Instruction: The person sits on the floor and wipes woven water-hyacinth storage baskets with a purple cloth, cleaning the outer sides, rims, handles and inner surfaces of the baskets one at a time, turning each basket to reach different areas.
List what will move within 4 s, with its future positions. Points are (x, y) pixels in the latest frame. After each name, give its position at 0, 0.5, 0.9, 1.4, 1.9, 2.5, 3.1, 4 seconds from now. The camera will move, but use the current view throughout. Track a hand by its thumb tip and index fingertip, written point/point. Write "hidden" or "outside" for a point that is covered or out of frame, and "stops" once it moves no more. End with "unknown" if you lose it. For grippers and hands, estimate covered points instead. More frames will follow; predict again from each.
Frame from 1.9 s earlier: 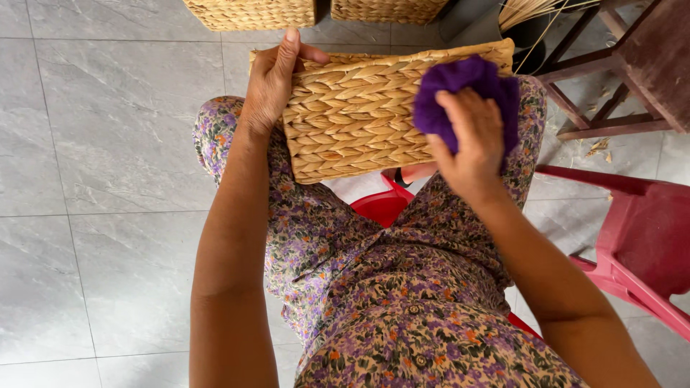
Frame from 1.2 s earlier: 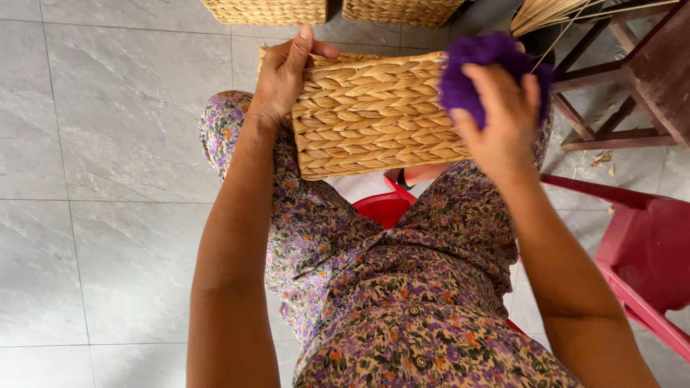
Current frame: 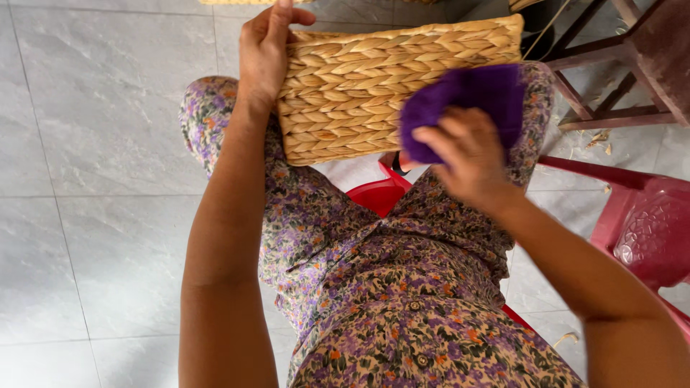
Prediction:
rectangular woven water-hyacinth basket: (397, 88) (387, 83) (378, 72) (378, 64) (409, 52) (382, 48) (384, 41) (378, 53)
purple cloth: (464, 111) (378, 124) (511, 85) (505, 72) outside outside outside (378, 7)
left hand: outside/(307, 21) outside/(284, 17) (239, 2)/(260, 6) (263, 47)/(254, 21) (216, 10)/outside outside outside outside
right hand: (432, 157)/(420, 133) (360, 168)/(336, 157) (484, 124)/(506, 76) (473, 99)/(505, 40) (552, 12)/outside (357, 48)/outside (402, 37)/outside (343, 67)/(341, 15)

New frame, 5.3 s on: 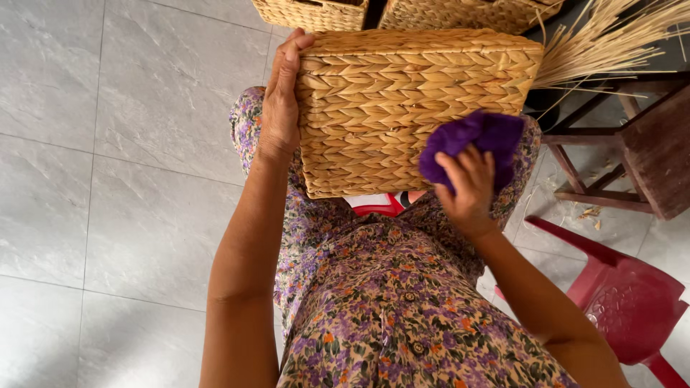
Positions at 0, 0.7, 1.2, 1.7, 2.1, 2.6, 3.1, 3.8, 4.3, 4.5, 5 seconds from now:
purple cloth: (472, 149) (404, 154) (413, 112) (467, 79) (450, 88) (427, 76) (406, 113) (483, 137) (335, 172) (389, 167) (412, 146)
left hand: (287, 53)/(312, 38) (283, 56)/(304, 42) (276, 55)/(304, 40) (275, 55)/(302, 38) (278, 53)/(305, 37) (273, 56)/(298, 41) (279, 52)/(304, 37) (284, 55)/(304, 39) (279, 57)/(297, 41) stops
right hand: (436, 174)/(442, 152) (377, 187)/(369, 169) (365, 138)/(370, 107) (444, 91)/(450, 66) (397, 112)/(401, 89) (405, 111)/(401, 89) (363, 153)/(361, 125) (460, 171)/(458, 146) (329, 219)/(301, 211) (370, 210)/(355, 195) (370, 181)/(363, 155)

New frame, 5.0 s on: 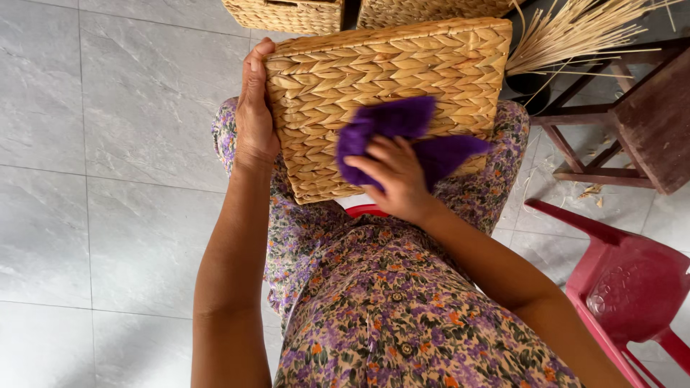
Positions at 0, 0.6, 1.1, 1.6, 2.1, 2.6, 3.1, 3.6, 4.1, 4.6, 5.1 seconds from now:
rectangular woven water-hyacinth basket: (386, 108) (390, 110) (390, 108) (390, 104) (393, 102) (392, 104) (387, 100) (387, 99) (391, 97) (382, 95) (393, 89)
purple cloth: (399, 142) (466, 86) (316, 87) (477, 68) (316, 140) (461, 131) (323, 151) (446, 108) (497, 51) (511, 58) (530, 83)
left hand: (250, 62)/(270, 43) (240, 64)/(275, 42) (228, 62)/(273, 38) (256, 59)/(280, 35) (261, 59)/(275, 34) (263, 62)/(276, 37) (259, 60)/(272, 36) (259, 46)/(273, 27) (257, 56)/(269, 33) (204, 71)/(223, 39) (223, 29)/(275, 32)
right hand: (360, 181)/(349, 157) (439, 108)/(442, 82) (290, 135)/(269, 106) (465, 81)/(473, 50) (315, 194)/(289, 180) (451, 167)/(438, 140) (323, 204)/(296, 193) (446, 135)/(435, 109) outside (534, 25)/outside (560, 66)/(582, 20)

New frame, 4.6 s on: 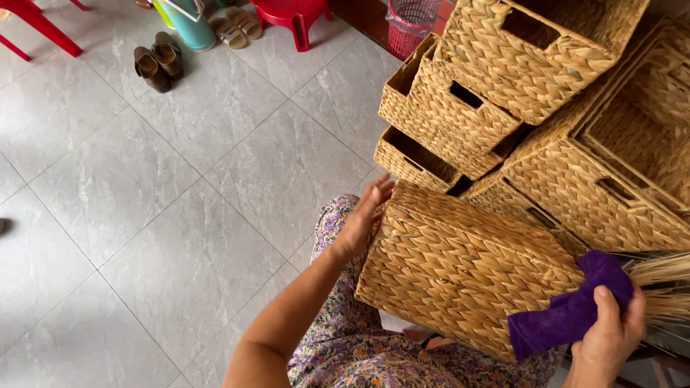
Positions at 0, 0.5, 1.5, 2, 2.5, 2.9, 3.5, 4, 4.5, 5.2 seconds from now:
rectangular woven water-hyacinth basket: (469, 269) (475, 270) (469, 291) (484, 263) (486, 279) (463, 276) (461, 273) (464, 274) (456, 271) (462, 272)
purple cloth: (574, 304) (587, 330) (583, 370) (601, 370) (426, 328) (476, 322) (424, 302) (433, 306) (465, 309) (417, 294)
left hand: (375, 190)/(387, 179) (392, 174)/(412, 190) (393, 238)/(391, 222) (395, 236)/(404, 184) (389, 263)/(411, 224) (378, 262)/(395, 219) (374, 258)/(391, 216) (378, 253)/(398, 213) stops
right hand: (598, 292)/(616, 275) (615, 331)/(637, 309) (615, 354)/(629, 324) (632, 371)/(650, 336) (378, 283)/(381, 261) (465, 304)/(475, 291) (401, 290)/(405, 273) (397, 286)/(398, 275) (453, 304)/(457, 299) (396, 283)/(400, 272)

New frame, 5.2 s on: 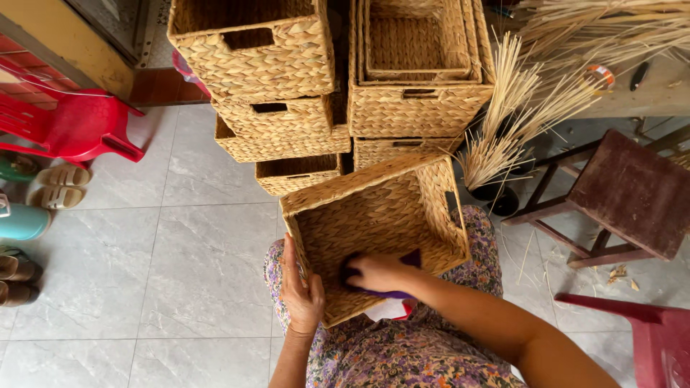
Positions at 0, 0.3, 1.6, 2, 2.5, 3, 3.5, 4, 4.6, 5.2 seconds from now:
rectangular woven water-hyacinth basket: (374, 235) (376, 233) (376, 234) (375, 232) (377, 231) (378, 234) (375, 233) (374, 227) (343, 229) (350, 232)
purple cloth: (372, 274) (423, 249) (357, 271) (421, 248) (367, 274) (410, 247) (353, 270) (416, 255) (395, 251) (382, 271)
left hand: (306, 276)/(286, 237) (309, 270)/(291, 231) (306, 274)/(288, 236) (309, 272)/(291, 232) (307, 269)/(291, 230) (309, 267)/(291, 228) (308, 270)/(289, 235) (306, 265)/(293, 227) (293, 215)/(332, 178) (294, 198)/(298, 181)
right hand: (349, 282)/(348, 269) (406, 249)/(413, 240) (323, 295)/(323, 285) (409, 251)/(408, 238) (327, 293)/(326, 283) (398, 258)/(406, 255) (346, 285)/(342, 275) (401, 254)/(410, 250) (383, 271)/(380, 250) (345, 292)/(341, 282)

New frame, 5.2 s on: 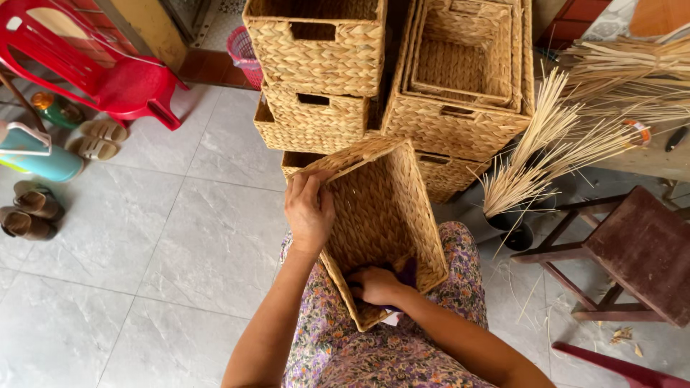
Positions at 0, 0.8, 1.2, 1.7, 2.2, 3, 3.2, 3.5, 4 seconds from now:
rectangular woven water-hyacinth basket: (367, 232) (367, 232) (371, 232) (371, 229) (374, 229) (374, 228) (374, 229) (374, 228) (382, 220)
purple cloth: (386, 280) (389, 278) (408, 264) (379, 286) (387, 286) (394, 287) (391, 290) (416, 273) (412, 281)
left hand: (321, 190)/(329, 174) (311, 190)/(322, 175) (311, 192)/(321, 177) (321, 191)/(326, 174) (324, 188)/(330, 170) (327, 187)/(332, 169) (324, 187)/(329, 170) (323, 200)/(318, 168) (343, 251)/(322, 219)
right hand: (347, 292)/(344, 282) (347, 291)/(351, 286) (397, 275)/(400, 266) (357, 291)/(358, 281) (351, 292)/(352, 285) (348, 287)/(352, 285) (369, 283)/(370, 275) (396, 268)/(402, 258) (386, 271)/(392, 263)

